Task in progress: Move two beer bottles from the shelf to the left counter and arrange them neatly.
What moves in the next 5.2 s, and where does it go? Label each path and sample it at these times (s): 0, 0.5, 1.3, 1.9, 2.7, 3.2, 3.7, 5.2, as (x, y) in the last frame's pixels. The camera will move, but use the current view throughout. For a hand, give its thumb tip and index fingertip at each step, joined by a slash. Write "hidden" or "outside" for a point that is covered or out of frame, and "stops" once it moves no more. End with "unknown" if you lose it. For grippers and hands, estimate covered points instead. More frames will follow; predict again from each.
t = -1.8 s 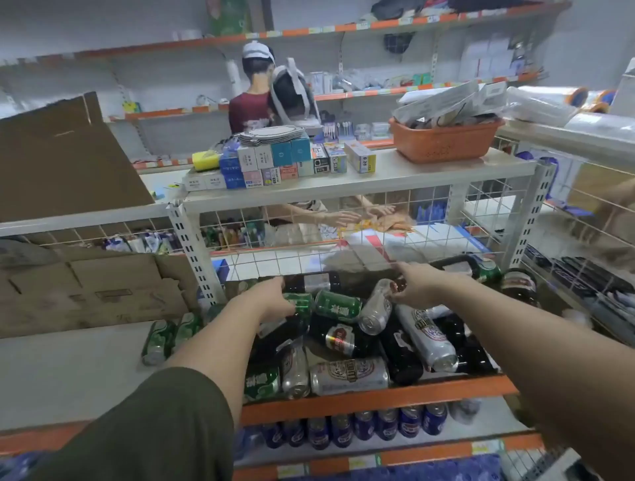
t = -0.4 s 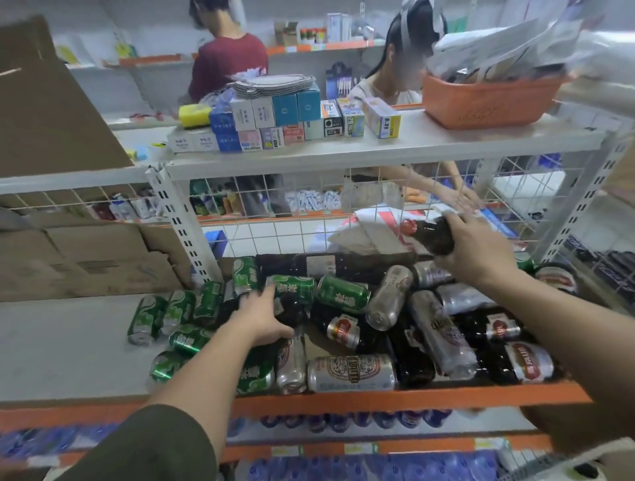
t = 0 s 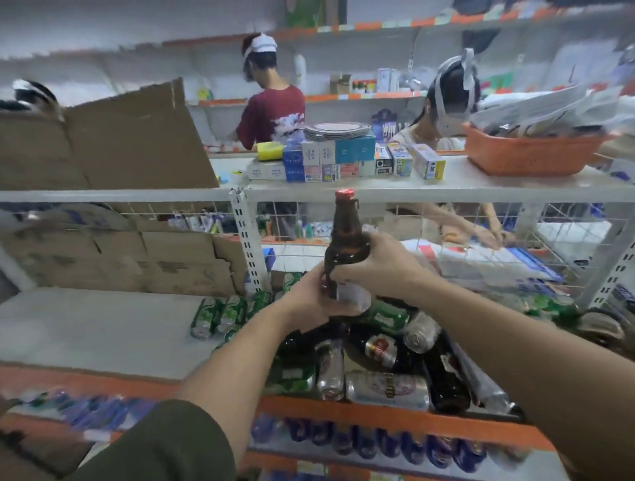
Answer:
brown beer bottle with red cap: (347, 256) (202, 328) (201, 340) (144, 286) outside outside outside outside
brown beer bottle with green cap: (308, 334) (308, 334) (306, 331) (280, 267) (105, 287) (26, 285) outside (59, 281)
left hand: (351, 309)/(351, 277) (233, 352)/(224, 330) (228, 369)/(221, 344) (198, 305)/(180, 281) outside outside outside outside
right hand: (332, 274)/(338, 262) (285, 332)/(279, 290) (310, 346)/(299, 307) (237, 292)/(252, 273) outside/(20, 286) outside outside (14, 286)/(21, 277)

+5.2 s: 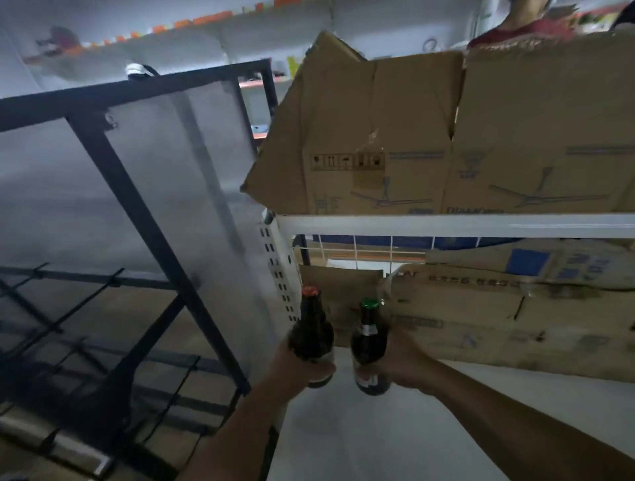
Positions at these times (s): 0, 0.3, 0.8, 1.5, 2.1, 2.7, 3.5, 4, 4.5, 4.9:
brown beer bottle with red cap: (314, 337) (313, 332) (314, 336) (314, 331) (315, 329) (315, 332) (343, 391) hidden hidden hidden
brown beer bottle with green cap: (370, 348) (354, 344) (350, 345) (354, 334) (350, 335) (354, 339) (387, 398) hidden hidden hidden
left hand: (336, 368)/(320, 333) (336, 369)/(330, 343) (332, 375)/(329, 340) (334, 365)/(328, 337) (332, 365)/(332, 338) (329, 376)/(333, 343) outside unknown
right hand: (364, 379)/(365, 360) (353, 373)/(356, 340) (343, 373)/(363, 341) (349, 363)/(360, 326) (349, 362)/(353, 323) (357, 378)/(370, 340) outside unknown

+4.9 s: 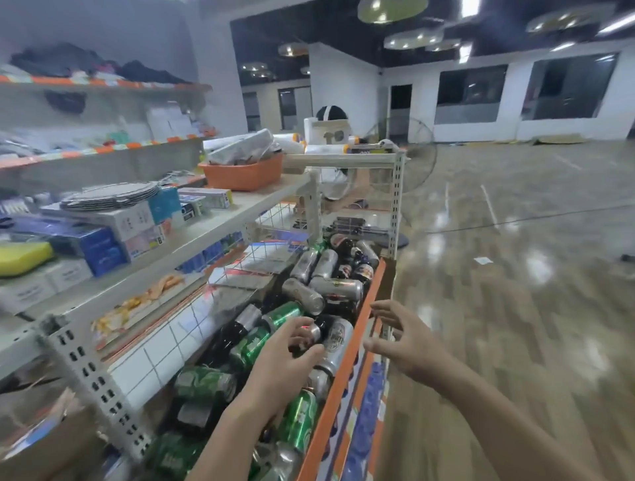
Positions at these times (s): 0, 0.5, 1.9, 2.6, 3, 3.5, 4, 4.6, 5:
brown beer bottle with blue cap: (236, 331) (236, 331) (226, 337) (223, 332) (233, 281) (233, 279) (229, 295) (239, 299) (238, 302)
green soda can: (282, 315) (282, 315) (282, 315) (282, 315) (282, 315) (282, 315) (282, 315) (278, 303) (280, 288)
left hand: (321, 345)/(318, 324) (298, 304)/(287, 291) (228, 332)/(215, 327) (216, 333)/(207, 329) (217, 298)/(201, 303) (249, 261)/(228, 273) (239, 281)/(225, 282) (250, 286)/(237, 290) (250, 287)/(235, 294)
right hand: (360, 346)/(366, 310) (323, 309)/(315, 287) (244, 324)/(222, 317) (245, 322)/(228, 311) (258, 300)/(238, 287) (256, 298)/(237, 277) (266, 297)/(258, 285) (273, 317)/(271, 309) (273, 318)/(270, 314)

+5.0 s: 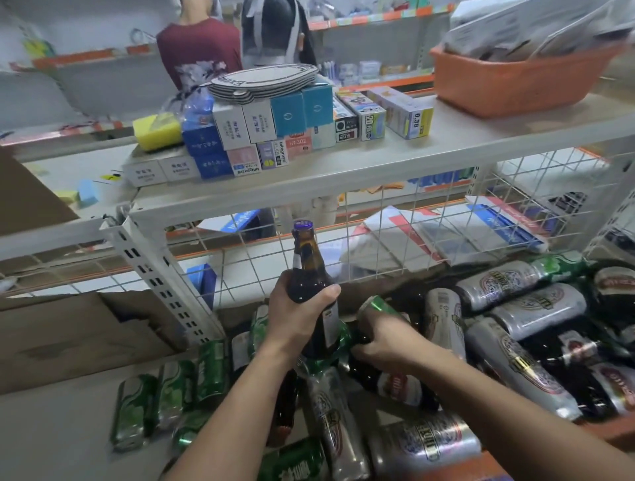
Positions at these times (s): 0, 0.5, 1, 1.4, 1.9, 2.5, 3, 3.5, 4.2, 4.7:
brown beer bottle with blue cap: (313, 294) (309, 300) (300, 300) (286, 284) (281, 276) (293, 277) (301, 284) (180, 344) outside outside
brown beer bottle with green cap: (395, 385) (386, 384) (379, 384) (376, 376) (360, 339) (365, 342) (365, 340) (278, 310) outside outside
left hand: (339, 287)/(319, 279) (336, 294)/(317, 284) (326, 296)/(309, 287) (308, 277)/(295, 269) (301, 268)/(292, 263) (315, 268)/(303, 265) (326, 276)/(307, 271) (219, 325)/(192, 324) outside outside
right hand: (354, 341)/(360, 330) (346, 367)/(350, 347) (354, 369)/(348, 343) (343, 367)/(349, 341) (335, 325)/(340, 304) (349, 342)/(350, 312) (344, 353)/(344, 329) (257, 323)/(271, 313) outside outside

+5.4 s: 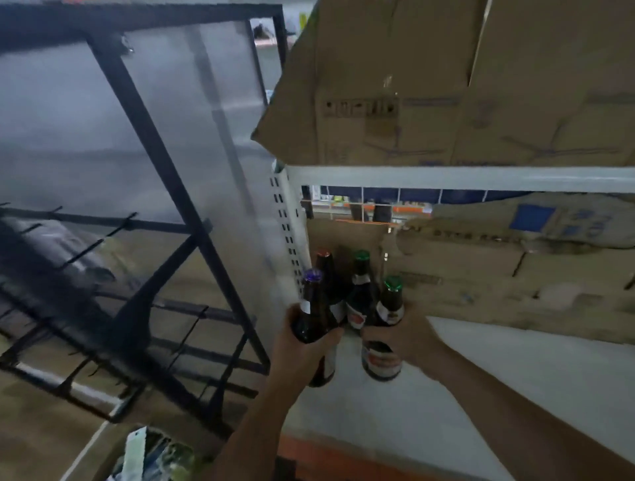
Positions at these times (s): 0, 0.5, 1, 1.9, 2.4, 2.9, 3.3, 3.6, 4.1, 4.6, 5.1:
brown beer bottle with blue cap: (316, 330) (316, 329) (324, 327) (323, 321) (322, 322) (319, 318) (320, 319) (323, 317) (323, 317) hidden hidden
brown beer bottle with green cap: (384, 330) (367, 334) (364, 327) (363, 325) (360, 325) (357, 321) (358, 324) (362, 320) (362, 320) hidden hidden
left hand: (341, 332)/(318, 313) (340, 340)/(324, 311) (325, 356)/(319, 325) (330, 349)/(320, 318) (324, 350)/(317, 316) (326, 347)/(318, 311) (326, 348)/(314, 317) (317, 363)/(307, 337) (437, 380)/(423, 356) unknown
right hand: (361, 333)/(365, 321) (340, 336)/(358, 313) (351, 353)/(368, 327) (346, 352)/(365, 330) (342, 347)/(360, 328) (341, 346)/(361, 324) (343, 353)/(371, 329) (352, 377)/(386, 343) (458, 396)/(482, 354) unknown

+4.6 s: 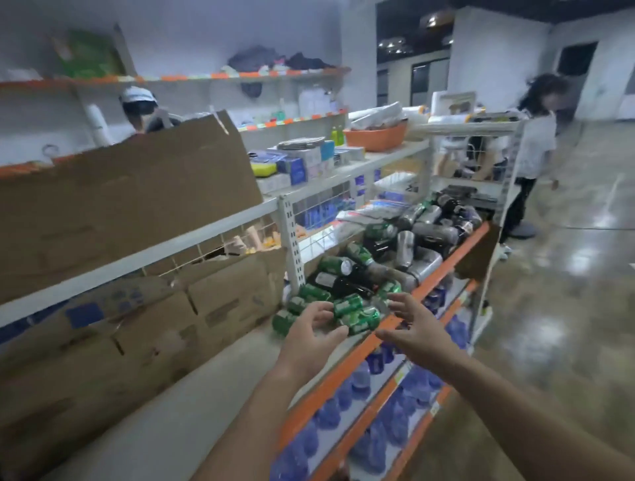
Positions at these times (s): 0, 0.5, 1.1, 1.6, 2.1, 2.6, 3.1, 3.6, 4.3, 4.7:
brown beer bottle with blue cap: hidden hidden (443, 204) (443, 204) (443, 204) (443, 200) (440, 176) (431, 173) (422, 195) (421, 199)
left hand: (343, 331)/(334, 311) (398, 257)/(393, 245) (457, 210)/(451, 201) (466, 195)/(460, 188) (446, 203)/(445, 193) (431, 204)/(429, 193) (448, 194)/(432, 189) (444, 179)/(423, 175) (436, 195)/(418, 196) (434, 201)/(419, 200)
right hand: (370, 334)/(377, 302) (421, 269)/(432, 247) (484, 215)/(489, 201) (486, 199)/(485, 187) (466, 200)/(450, 190) (448, 206)/(432, 203) (447, 184)/(438, 177) (439, 177)/(430, 171) (461, 233)/(441, 233) (457, 239)/(436, 235)

